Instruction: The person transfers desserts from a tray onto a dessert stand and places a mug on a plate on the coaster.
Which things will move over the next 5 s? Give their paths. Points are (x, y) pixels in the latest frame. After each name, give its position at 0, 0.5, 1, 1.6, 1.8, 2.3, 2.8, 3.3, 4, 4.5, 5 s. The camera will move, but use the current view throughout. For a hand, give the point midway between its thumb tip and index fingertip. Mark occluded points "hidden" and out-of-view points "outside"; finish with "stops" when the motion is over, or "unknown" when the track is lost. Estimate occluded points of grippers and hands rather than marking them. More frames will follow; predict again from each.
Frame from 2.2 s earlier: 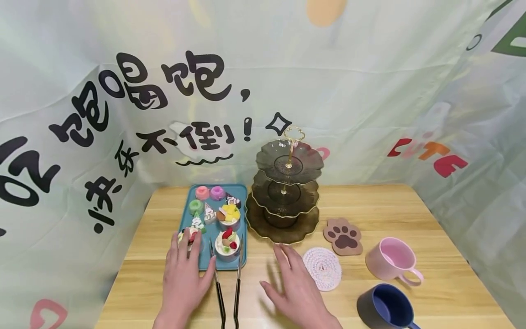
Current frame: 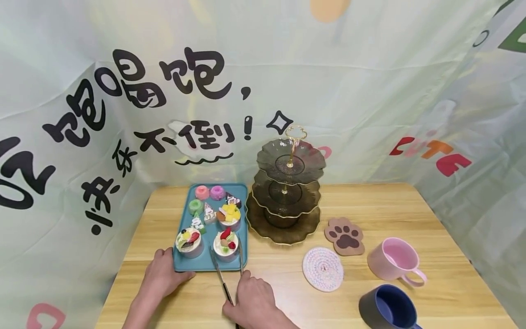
metal tongs with black handles: (233, 284) (238, 279) (243, 278) (263, 264) (268, 260) (273, 248) (274, 240) (274, 237) (286, 249) (269, 269) (253, 261)
round cake with red berries: (226, 245) (226, 245) (227, 245) (250, 228) (256, 225) (265, 218) (267, 215) (268, 212) stops
right hand: (245, 296) (251, 292) (257, 290) (275, 274) (279, 272) (284, 264) (285, 257) (283, 253) (297, 267) (284, 279) (268, 267)

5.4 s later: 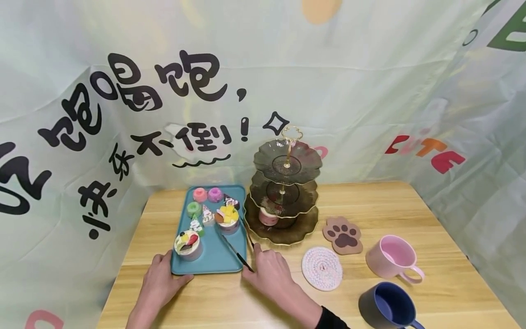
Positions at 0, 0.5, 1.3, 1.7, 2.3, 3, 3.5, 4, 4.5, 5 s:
metal tongs with black handles: (246, 252) (244, 246) (246, 250) (258, 257) (292, 261) (312, 248) (309, 239) (307, 233) (307, 232) (314, 251)
round cake with yellow fruit: (228, 218) (228, 218) (230, 223) (240, 227) (274, 230) (298, 221) (299, 214) (297, 208) stops
right hand: (261, 257) (257, 255) (261, 260) (272, 269) (307, 280) (325, 265) (322, 256) (320, 247) (319, 248) (330, 270)

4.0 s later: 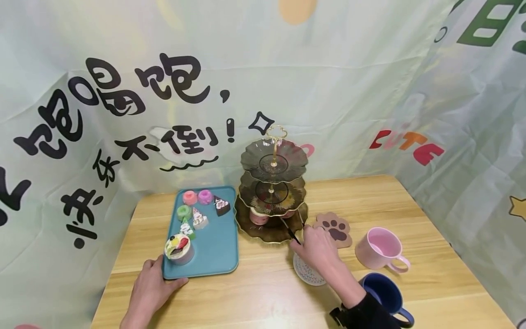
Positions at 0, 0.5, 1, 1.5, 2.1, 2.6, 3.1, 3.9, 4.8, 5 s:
metal tongs with black handles: (297, 229) (296, 229) (303, 247) (271, 267) (228, 268) (210, 265) (206, 263) (209, 263) (237, 261) (251, 258)
round cake with mixed fruit: (178, 249) (178, 249) (178, 249) (178, 249) (178, 249) (175, 248) (175, 248) (179, 251) (204, 244) (218, 237)
right hand: (310, 243) (309, 244) (319, 264) (289, 282) (244, 277) (227, 275) (222, 271) (227, 271) (254, 272) (266, 273)

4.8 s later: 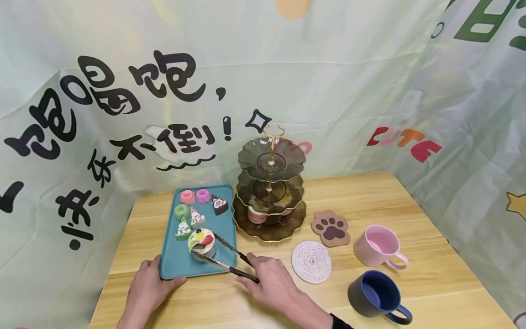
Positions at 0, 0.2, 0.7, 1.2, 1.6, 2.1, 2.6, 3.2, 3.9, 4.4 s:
metal tongs with black handles: (235, 260) (249, 257) (285, 251) (303, 248) (303, 244) (302, 241) (304, 244) (304, 258) (251, 247) (234, 227)
round cake with mixed fruit: (202, 244) (216, 237) (252, 226) (274, 223) stops
right hand: (252, 271) (265, 272) (301, 267) (317, 263) (319, 260) (318, 258) (321, 261) (319, 275) (267, 253) (250, 230)

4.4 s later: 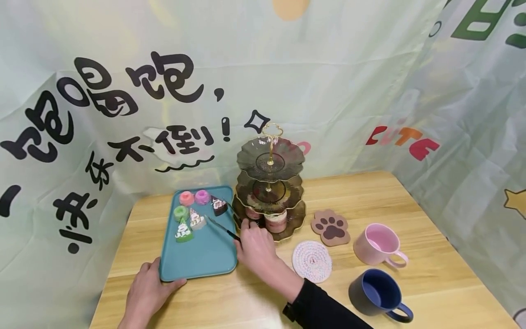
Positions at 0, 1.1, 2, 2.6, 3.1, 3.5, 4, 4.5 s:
metal tongs with black handles: (233, 228) (232, 224) (258, 221) (275, 211) (274, 209) (276, 209) (262, 235) (235, 244)
chocolate cake slice: (219, 206) (215, 208) (232, 192) (254, 188) stops
right hand: (249, 231) (248, 231) (274, 231) (292, 222) (289, 220) (290, 221) (277, 238) (250, 248)

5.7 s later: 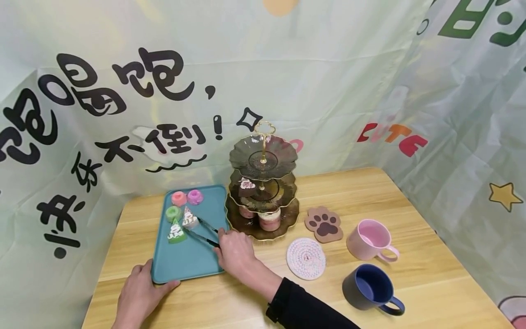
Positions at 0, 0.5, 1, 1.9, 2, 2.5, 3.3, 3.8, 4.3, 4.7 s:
metal tongs with black handles: (212, 236) (220, 234) (241, 230) (299, 220) (300, 219) (300, 209) (298, 199) (301, 200) (297, 220) (258, 247)
pale pink cake slice: (190, 218) (197, 217) (214, 205) (268, 191) (270, 190) (274, 186) stops
right hand: (228, 243) (236, 243) (260, 241) (312, 229) (315, 227) (315, 221) (314, 212) (319, 216) (314, 238) (275, 252)

